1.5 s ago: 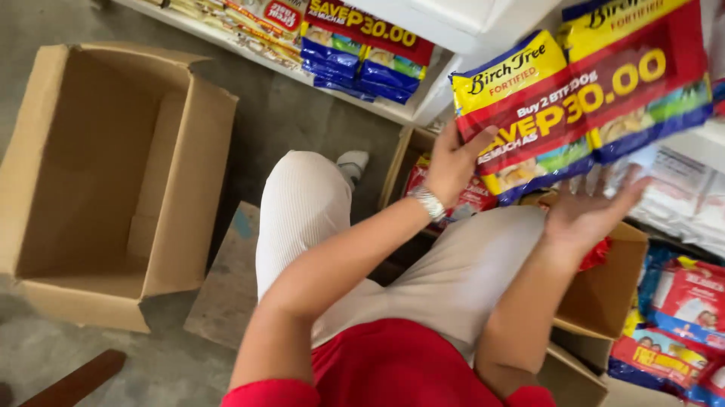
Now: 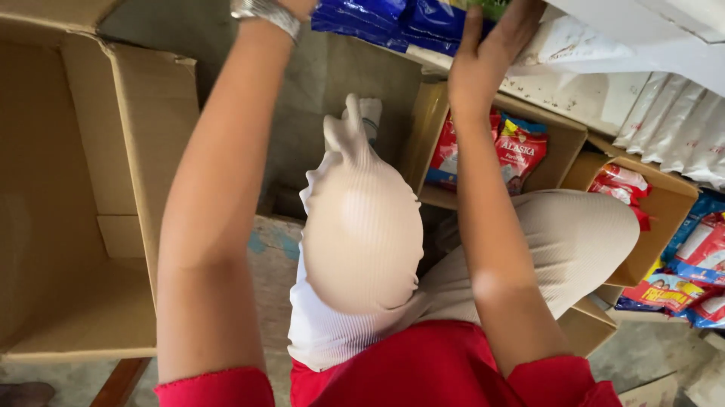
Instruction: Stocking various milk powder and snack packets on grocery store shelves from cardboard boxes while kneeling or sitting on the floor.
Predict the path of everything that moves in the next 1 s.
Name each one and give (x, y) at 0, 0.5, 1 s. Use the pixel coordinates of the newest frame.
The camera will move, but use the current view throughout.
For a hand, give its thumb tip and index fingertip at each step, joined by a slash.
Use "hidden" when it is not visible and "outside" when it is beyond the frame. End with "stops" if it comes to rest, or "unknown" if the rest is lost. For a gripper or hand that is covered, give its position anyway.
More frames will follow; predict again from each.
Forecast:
Birch Tree milk powder twin pack: (413, 14) outside outside
right hand: (477, 9)/outside (428, 32)/outside outside

